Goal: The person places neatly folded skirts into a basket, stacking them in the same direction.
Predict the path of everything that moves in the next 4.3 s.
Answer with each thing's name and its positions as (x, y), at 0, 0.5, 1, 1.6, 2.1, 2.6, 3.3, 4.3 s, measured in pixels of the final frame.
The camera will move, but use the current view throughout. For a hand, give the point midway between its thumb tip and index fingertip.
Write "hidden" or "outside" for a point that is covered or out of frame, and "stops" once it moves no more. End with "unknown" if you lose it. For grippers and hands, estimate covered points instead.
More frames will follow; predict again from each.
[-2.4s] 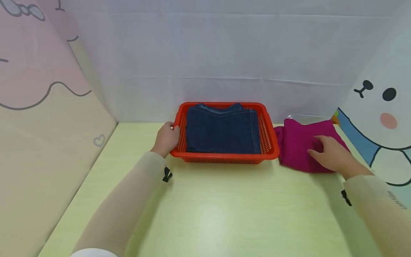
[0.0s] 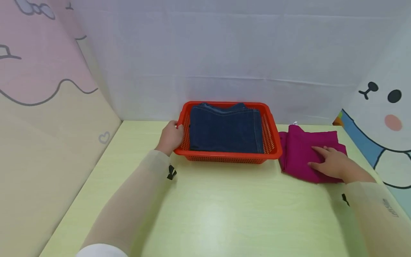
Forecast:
folded magenta pleated skirt: (313, 155) (313, 162) (315, 171) (316, 186) (317, 195) (315, 198) (300, 204) (270, 204)
right hand: (310, 157) (311, 165) (313, 174) (317, 188) (317, 198) (315, 202) (299, 209) (267, 212)

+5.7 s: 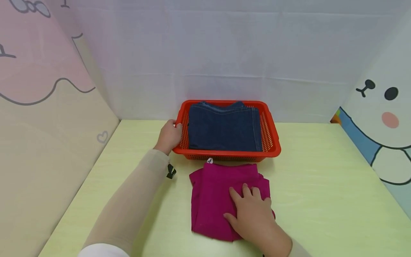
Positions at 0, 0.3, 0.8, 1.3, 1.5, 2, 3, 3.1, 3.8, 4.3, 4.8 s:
left hand: (178, 123) (178, 123) (178, 123) (177, 124) (173, 120) (166, 138) (183, 183) (183, 186) (200, 188) (201, 187) (196, 187)
right hand: (227, 206) (226, 205) (227, 204) (227, 204) (228, 204) (244, 199) (259, 187) (261, 187) (258, 190) (252, 191) (255, 191)

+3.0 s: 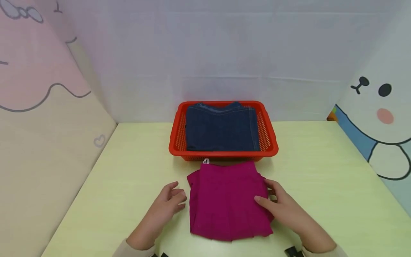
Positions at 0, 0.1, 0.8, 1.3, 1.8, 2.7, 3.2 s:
left hand: (181, 185) (182, 188) (199, 189) (200, 189) (195, 189) (198, 189) (199, 189)
right hand: (258, 187) (260, 187) (257, 190) (251, 191) (254, 191) (255, 191) (257, 192)

